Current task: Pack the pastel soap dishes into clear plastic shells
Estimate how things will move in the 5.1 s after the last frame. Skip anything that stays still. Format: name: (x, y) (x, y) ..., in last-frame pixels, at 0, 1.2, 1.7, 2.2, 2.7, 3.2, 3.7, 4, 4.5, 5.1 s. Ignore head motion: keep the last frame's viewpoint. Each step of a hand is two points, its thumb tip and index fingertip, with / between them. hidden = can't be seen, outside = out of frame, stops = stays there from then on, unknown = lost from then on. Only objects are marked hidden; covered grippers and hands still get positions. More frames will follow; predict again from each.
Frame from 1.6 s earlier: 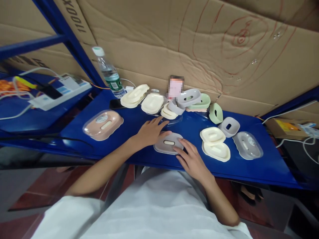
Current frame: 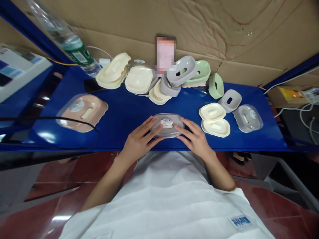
lavender slotted soap dish insert: (167, 127) (166, 133) (252, 107) (266, 126) (260, 122) (265, 122) stops
clear plastic lid with sticker: (167, 123) (166, 130) (254, 105) (267, 124) (261, 120) (266, 120) stops
cream soap dish base: (217, 127) (217, 127) (217, 127) (217, 127) (217, 127) (217, 127) (206, 127) (174, 137) (164, 125) (164, 140)
cream soap dish base: (212, 112) (212, 112) (212, 112) (212, 112) (212, 112) (212, 112) (204, 113) (165, 121) (196, 114) (196, 114)
lavender slotted soap dish insert: (230, 101) (230, 101) (230, 101) (230, 101) (230, 101) (230, 101) (230, 101) (230, 101) (229, 98) (163, 125)
left hand: (160, 139)/(165, 126) (161, 144)/(163, 133) (160, 144)/(157, 119) (161, 141)/(165, 128) (162, 142)/(165, 133) unknown
right hand: (179, 137)/(174, 126) (175, 145)/(173, 125) (236, 131)/(271, 116) (253, 131)/(276, 127) (245, 130)/(264, 121) (241, 129)/(250, 120) (210, 127)/(208, 117) (183, 135)/(174, 126) (221, 103)/(225, 97) (183, 137)/(173, 134)

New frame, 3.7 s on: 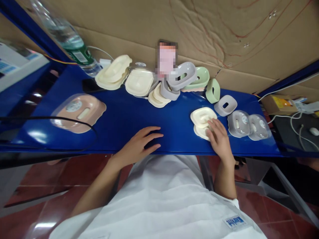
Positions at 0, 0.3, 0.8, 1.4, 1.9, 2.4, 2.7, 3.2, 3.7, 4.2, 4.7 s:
cream soap dish base: (204, 131) (173, 141) (163, 128) (162, 144) hidden hidden hidden hidden hidden hidden hidden
cream soap dish base: (202, 117) (164, 124) (195, 118) stops
lavender slotted soap dish insert: (226, 105) (226, 105) (226, 103) (162, 130) (163, 133) (170, 133) (168, 132) (170, 128) (173, 126) stops
clear plastic lid with sticker: (141, 65) (141, 65) (141, 65) (141, 65) (141, 65) (141, 65) (143, 67) (149, 72) (169, 122) stops
left hand: (160, 146)/(164, 136) (163, 149)/(168, 135) (156, 140)/(163, 135) (158, 144)/(159, 126) (159, 143)/(164, 137) (159, 135)/(166, 128) (149, 77)/(149, 62) (151, 75)/(150, 65) (162, 137)/(172, 133) (162, 133)/(164, 117) (162, 135)/(159, 123)
right hand: (208, 131)/(206, 121) (181, 139)/(173, 130) (219, 108)/(223, 102) (182, 141)/(172, 137) (173, 146)/(167, 140) (173, 146)/(170, 138) (175, 143)/(171, 137) (176, 141)/(170, 134) (177, 140)/(171, 130) (180, 136)/(176, 124) (178, 137)/(173, 125)

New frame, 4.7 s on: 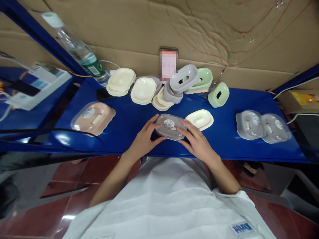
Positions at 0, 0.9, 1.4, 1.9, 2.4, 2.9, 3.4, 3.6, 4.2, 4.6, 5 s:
cream soap dish base: (199, 120) (199, 120) (199, 120) (199, 120) (199, 120) (185, 123) (171, 127) (173, 131) (174, 135) (176, 141) (174, 142)
lavender slotted soap dish insert: (171, 127) (172, 128) (172, 137) (212, 112) (248, 99) (245, 101) stops
clear plastic lid with sticker: (170, 124) (171, 125) (171, 134) (214, 106) (249, 96) (245, 94) stops
green slotted soap dish insert: (219, 95) (219, 95) (219, 95) (219, 95) (219, 95) (219, 95) (212, 110) (201, 129) (184, 116) (175, 125) (172, 128)
left hand: (165, 138)/(162, 126) (165, 137)/(162, 126) (157, 139)/(160, 130) (159, 137)/(163, 128) (163, 138)/(166, 136) (167, 143)/(171, 135) (164, 139)/(168, 135) (165, 142)/(168, 139) (164, 141)/(168, 132) (165, 139)/(169, 129) (164, 138)/(169, 130)
right hand: (181, 140)/(175, 128) (182, 140)/(176, 128) (179, 148)/(177, 136) (218, 125)/(227, 109) (251, 105)/(259, 97) (189, 136)/(187, 124) (212, 114)/(209, 112) (199, 118)/(201, 118) (185, 127)/(181, 125) (180, 138)/(171, 136) (177, 143)/(173, 132)

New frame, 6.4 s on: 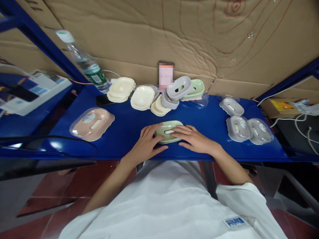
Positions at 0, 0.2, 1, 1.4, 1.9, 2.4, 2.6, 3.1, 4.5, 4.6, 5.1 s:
green slotted soap dish insert: (169, 131) (178, 129) (183, 129) (183, 129) (183, 129) (183, 129) (183, 129) (182, 129) (182, 131) (182, 132) (265, 99)
clear plastic lid with sticker: (200, 102) (200, 102) (207, 100) (205, 99) (211, 100) (211, 99) (213, 97) (185, 123) (183, 128) (183, 129) (266, 96)
left hand: (166, 146)/(164, 139) (165, 146)/(167, 134) (165, 147)/(169, 136) (165, 147)/(170, 135) (164, 147)/(169, 137) (164, 147)/(169, 137) (164, 147)/(169, 137) (165, 146)/(170, 133) (165, 146)/(170, 134) (164, 145)/(170, 134) (164, 145)/(168, 139)
right hand: (180, 143)/(170, 135) (186, 140)/(178, 133) (198, 104)/(204, 93) (197, 101)/(201, 93) (212, 98)/(211, 97) (207, 102)/(209, 97) (213, 95)/(214, 90) (193, 139)/(192, 127) (186, 144)/(187, 126) (187, 144)/(189, 126) (262, 106)/(276, 100)

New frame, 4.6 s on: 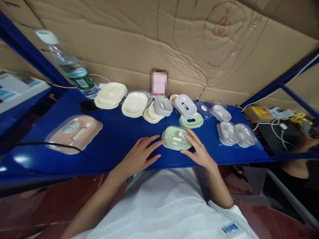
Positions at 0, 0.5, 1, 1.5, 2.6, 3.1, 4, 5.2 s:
cream soap dish base: hidden hidden hidden hidden hidden (214, 114) (213, 113) (216, 101)
lavender slotted soap dish insert: (221, 113) (221, 113) (221, 113) (215, 109) (216, 110) (219, 104) (165, 139) (154, 129)
green slotted soap dish insert: (176, 139) (248, 107) (236, 114) stops
clear plastic lid with sticker: (178, 136) (248, 104) (237, 112) stops
left hand: (158, 154)/(163, 142) (158, 154)/(162, 147) (159, 154)/(162, 148) (158, 154)/(162, 148) (158, 154)/(162, 148) (158, 153)/(162, 148) (157, 152)/(162, 143) (144, 146)/(148, 136)
right hand: (182, 151)/(183, 133) (246, 113)/(255, 108) (234, 112)/(237, 109) (214, 116)/(217, 113) (214, 114)/(212, 112) (216, 110)/(214, 107) (214, 120)/(215, 117) (212, 109)/(212, 106)

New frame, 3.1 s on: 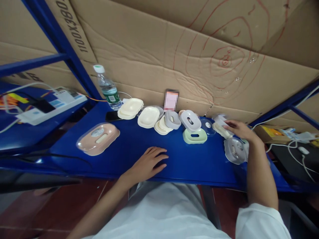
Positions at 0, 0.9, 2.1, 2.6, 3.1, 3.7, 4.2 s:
cream soap dish base: (221, 131) (221, 130) (223, 118) (171, 148) (175, 154) (176, 154) hidden
lavender slotted soap dish insert: (223, 122) (174, 150) (165, 139) (161, 135) (170, 144) (176, 144) (171, 148)
left hand: (165, 165)/(169, 159) (164, 162)/(170, 154) (154, 155)/(159, 146) (151, 150)/(156, 142) (165, 159)/(169, 154) (163, 159)/(171, 150) (164, 161)/(167, 157)
right hand: (224, 126)/(221, 124) (221, 136)/(222, 134) (219, 126)/(219, 123) (172, 168)/(166, 164) (180, 155)/(177, 144) (186, 147)/(183, 144) (179, 157)/(175, 149)

